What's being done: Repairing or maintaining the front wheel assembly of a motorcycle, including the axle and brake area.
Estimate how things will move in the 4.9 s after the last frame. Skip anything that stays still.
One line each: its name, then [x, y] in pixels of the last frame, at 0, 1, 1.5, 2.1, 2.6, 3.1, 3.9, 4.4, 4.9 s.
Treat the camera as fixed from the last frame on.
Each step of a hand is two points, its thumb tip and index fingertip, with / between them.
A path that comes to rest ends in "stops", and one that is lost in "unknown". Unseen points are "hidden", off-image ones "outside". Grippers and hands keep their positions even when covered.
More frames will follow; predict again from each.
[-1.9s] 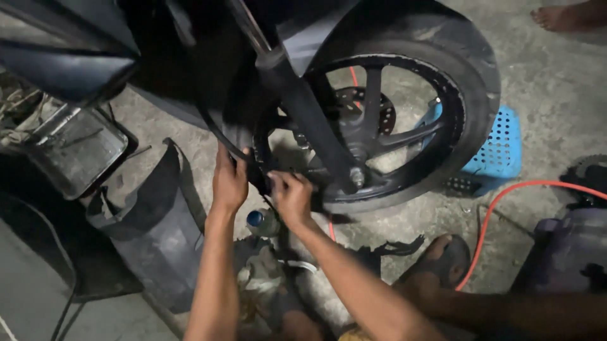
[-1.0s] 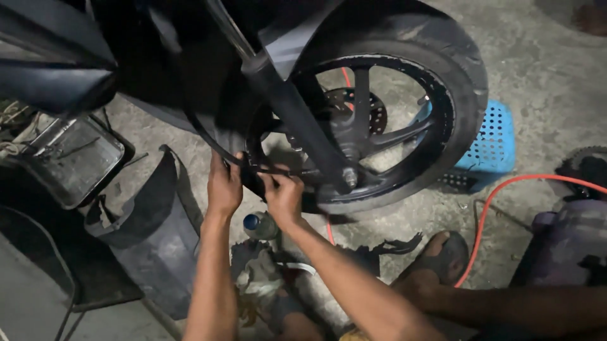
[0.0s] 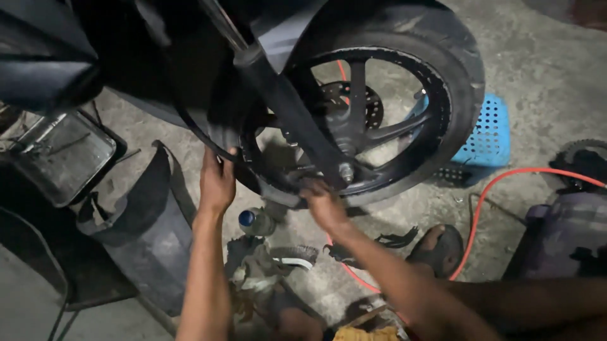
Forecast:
motorcycle front wheel: [346, 121] [339, 141] stops
small black sandpaper piece: [309, 185] [349, 210] [374, 213] [371, 213] [372, 211] [376, 207] [377, 202] [369, 203] [370, 208]
left hand: [229, 151]/[212, 133] [276, 189]/[274, 191] [369, 214]/[370, 203] [365, 207]/[359, 209] [370, 206]/[362, 202] [373, 211]/[366, 204] [373, 207]/[365, 202] [371, 206]/[369, 205] [369, 214]/[368, 210]
right hand: [303, 197]/[303, 195] [357, 213]/[358, 204] [379, 208]/[382, 199] [377, 206]/[373, 200] [379, 206]/[376, 199] [383, 200]/[379, 194] [386, 197]/[381, 184] [376, 205]/[376, 193] [373, 209]/[375, 199]

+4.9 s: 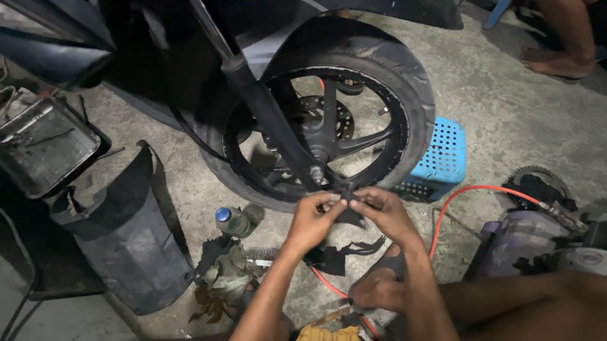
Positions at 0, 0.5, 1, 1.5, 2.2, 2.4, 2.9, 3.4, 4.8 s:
small black sandpaper piece: [348, 203] [403, 173] [356, 185] [345, 190] [334, 188] [339, 198] [333, 176] [341, 192] [357, 207]
plastic bottle with blue cap: [232, 222] [232, 222] [232, 222] [232, 222] [232, 222] [232, 222] [232, 222] [232, 222] [308, 230]
left hand: [346, 206]/[346, 204] [273, 227]/[263, 237] [308, 239]/[298, 237] [296, 250]/[287, 251] [287, 260]/[283, 261] [315, 277]/[307, 267] [468, 256]/[452, 240] [383, 176]/[356, 143] [321, 248]/[306, 213]
right hand: [351, 205]/[354, 196] [399, 169]/[405, 168] [352, 199]/[348, 192] [329, 202]/[327, 201] [322, 207]/[324, 205] [329, 216]/[329, 213] [325, 189]/[324, 186] [324, 201]/[325, 200] [357, 205]/[360, 194]

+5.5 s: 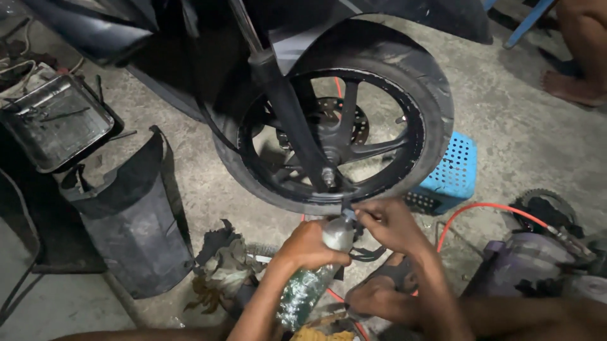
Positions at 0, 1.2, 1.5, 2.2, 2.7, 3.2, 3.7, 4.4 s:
small black sandpaper piece: [352, 210] [360, 205] [368, 209] [373, 209] [356, 215] [388, 178] [382, 183] [353, 200]
plastic bottle with blue cap: [315, 272] [302, 238] [254, 217] [244, 220] [251, 215] stops
left hand: [354, 263]/[335, 241] [323, 247]/[315, 216] [273, 230]/[255, 204] [264, 216]/[234, 203] [339, 227]/[332, 216] [216, 151]/[196, 147] [219, 140]/[211, 130] [224, 146]/[218, 140]
right hand: [359, 218]/[352, 215] [370, 198]/[364, 189] [384, 209]/[378, 200] [387, 201]/[380, 200] [369, 210]/[365, 204] [378, 181]/[376, 176] [372, 196]/[371, 188] [351, 212]/[354, 210]

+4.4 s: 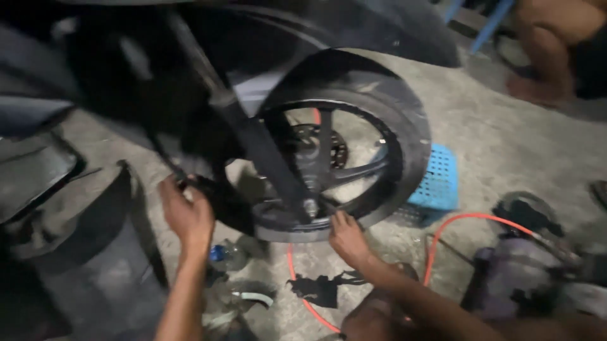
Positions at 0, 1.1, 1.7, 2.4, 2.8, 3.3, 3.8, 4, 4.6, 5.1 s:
motorcycle front wheel: [313, 161] [306, 149] [305, 149] [319, 148] [319, 157] [309, 159] [312, 147] [310, 150] stops
small black sandpaper piece: [337, 215] [318, 211] [332, 215] [336, 209] [327, 215] [348, 207] [342, 207] [326, 213] [329, 212] [324, 212]
left hand: [188, 182]/[181, 176] [181, 166]/[177, 167] [187, 161]/[167, 149] [200, 184]/[186, 170] [199, 180]/[184, 168] [205, 199]/[176, 175] [201, 162]/[165, 146] [205, 182]/[173, 170] [208, 171]/[179, 164] [216, 197]/[187, 188]
right hand: [336, 229]/[339, 225] [318, 228]/[315, 225] [325, 227]/[325, 224] [326, 224]/[327, 218] [328, 233]/[328, 228] [337, 230]/[342, 226] [343, 219]/[342, 218] [329, 230]/[329, 225] [333, 222]/[333, 217] [323, 227]/[325, 229]

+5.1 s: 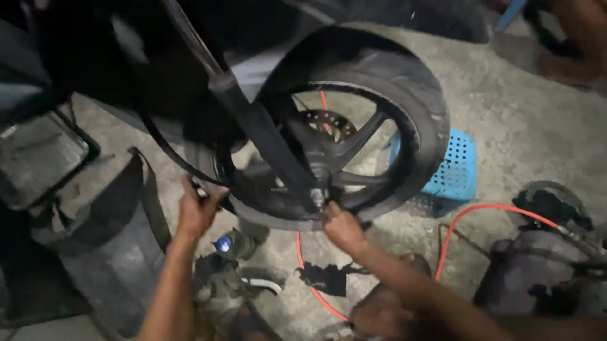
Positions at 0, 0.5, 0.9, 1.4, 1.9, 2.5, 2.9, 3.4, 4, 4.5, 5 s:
small black sandpaper piece: [333, 207] [336, 207] [358, 195] [336, 204] [320, 217] [319, 206] [343, 208] [339, 208] [338, 208] [332, 217] [342, 211]
left hand: [226, 189]/[199, 179] [220, 164]/[190, 147] [226, 183]/[193, 169] [223, 183]/[191, 168] [209, 162]/[181, 144] [217, 172]/[188, 158] [215, 161]/[182, 141] [215, 197]/[186, 178] [223, 198]/[193, 178] [200, 173]/[176, 161] [211, 168]/[183, 155]
right hand: [332, 222]/[334, 224] [329, 224]/[330, 222] [353, 210]/[353, 213] [333, 216]/[333, 220] [314, 223]/[314, 222] [313, 215]/[315, 211] [338, 215]/[340, 218] [333, 220]/[338, 218] [340, 221]/[340, 217] [327, 224]/[328, 223] [339, 220]/[339, 224]

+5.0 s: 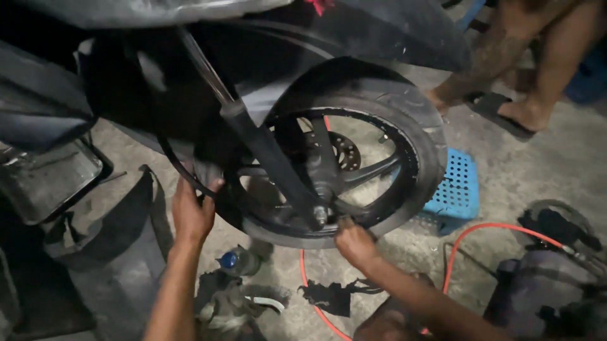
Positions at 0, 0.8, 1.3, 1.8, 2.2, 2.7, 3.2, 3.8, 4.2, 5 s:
motorcycle front wheel: [324, 171] [326, 178] [320, 173] [320, 161] [319, 163] [323, 164] [319, 160] [319, 159] [321, 160] [329, 164]
small black sandpaper piece: [345, 224] [338, 231] [353, 224] [343, 217] [348, 217] [310, 226] [359, 212] [338, 217] [290, 221] [321, 229]
left hand: [220, 182]/[194, 170] [226, 201]/[203, 186] [224, 178]/[194, 161] [224, 184]/[194, 164] [224, 187]/[196, 168] [228, 187]/[203, 172] [225, 184]/[198, 168] [225, 184]/[198, 168] [227, 186]/[197, 166] [239, 207]/[218, 192]
right hand: [342, 233]/[343, 237] [334, 246]/[334, 241] [350, 231]/[350, 233] [342, 227]/[342, 232] [344, 229]/[347, 231] [308, 241]/[305, 232] [350, 226]/[354, 217] [334, 228]/[335, 228] [290, 231]/[284, 224] [318, 236]/[319, 239]

